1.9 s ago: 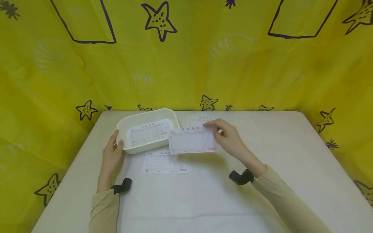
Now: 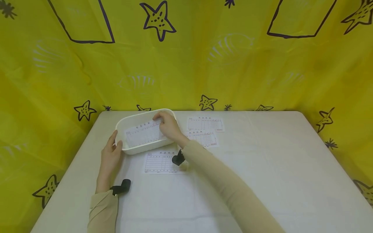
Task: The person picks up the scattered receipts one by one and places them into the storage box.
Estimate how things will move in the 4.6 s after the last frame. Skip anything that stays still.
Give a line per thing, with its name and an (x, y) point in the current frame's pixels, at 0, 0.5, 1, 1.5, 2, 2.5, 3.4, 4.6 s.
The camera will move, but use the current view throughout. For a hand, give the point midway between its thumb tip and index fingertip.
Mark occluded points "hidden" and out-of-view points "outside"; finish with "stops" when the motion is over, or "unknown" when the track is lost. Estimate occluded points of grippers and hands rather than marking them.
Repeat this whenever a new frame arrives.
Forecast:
right hand: (161, 121) (159, 125) (160, 125) (168, 125) (177, 129) (188, 134) (209, 131) (212, 135)

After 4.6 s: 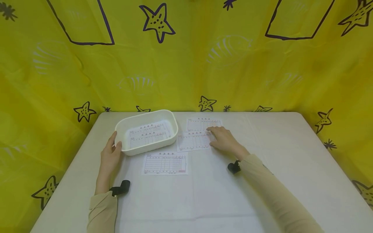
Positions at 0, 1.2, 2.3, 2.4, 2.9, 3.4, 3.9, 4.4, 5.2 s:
white printed receipt: (197, 141) (198, 140) (202, 129) (202, 127) (197, 119) (178, 120) (157, 126) (147, 132) (144, 135)
right hand: (211, 136) (214, 134) (221, 118) (222, 116) (220, 110) (198, 110) (176, 115) (163, 121) (157, 124)

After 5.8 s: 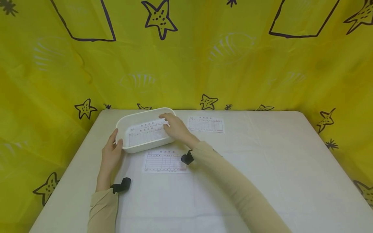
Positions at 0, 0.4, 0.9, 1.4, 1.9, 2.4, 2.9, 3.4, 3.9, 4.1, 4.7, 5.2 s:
right hand: (164, 120) (172, 120) (188, 119) (206, 120) (216, 121) (220, 121) (221, 121) (221, 121) (221, 122) (222, 122) (226, 121) (227, 117)

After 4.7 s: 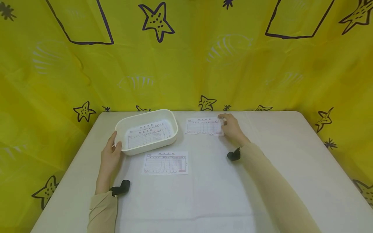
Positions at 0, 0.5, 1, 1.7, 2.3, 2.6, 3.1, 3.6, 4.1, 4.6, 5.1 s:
white printed receipt: (205, 126) (206, 124) (207, 121) (204, 113) (192, 109) (180, 113) (162, 121) (156, 128) (155, 132) (153, 133) (152, 135)
right hand: (225, 122) (225, 118) (225, 112) (222, 104) (212, 102) (200, 104) (181, 111) (172, 117) (170, 118) (174, 117) (178, 117)

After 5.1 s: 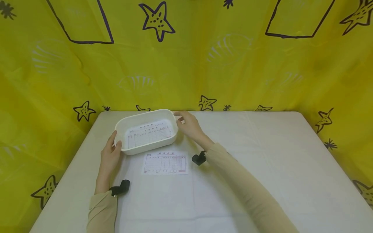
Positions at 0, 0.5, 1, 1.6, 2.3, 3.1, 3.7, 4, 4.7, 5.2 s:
right hand: (178, 117) (185, 122) (188, 132) (184, 145) (179, 155) (181, 156) (181, 158) (181, 157) (183, 148) (182, 140)

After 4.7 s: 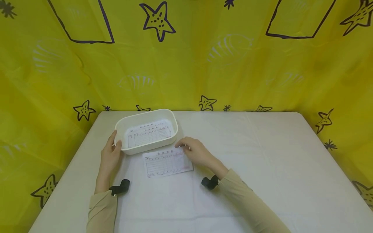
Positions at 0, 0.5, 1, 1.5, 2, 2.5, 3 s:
white printed receipt: (168, 162) (168, 157) (166, 144) (154, 131) (149, 127) stops
right hand: (183, 148) (182, 140) (181, 128) (172, 116) (165, 114) (161, 116) (162, 111)

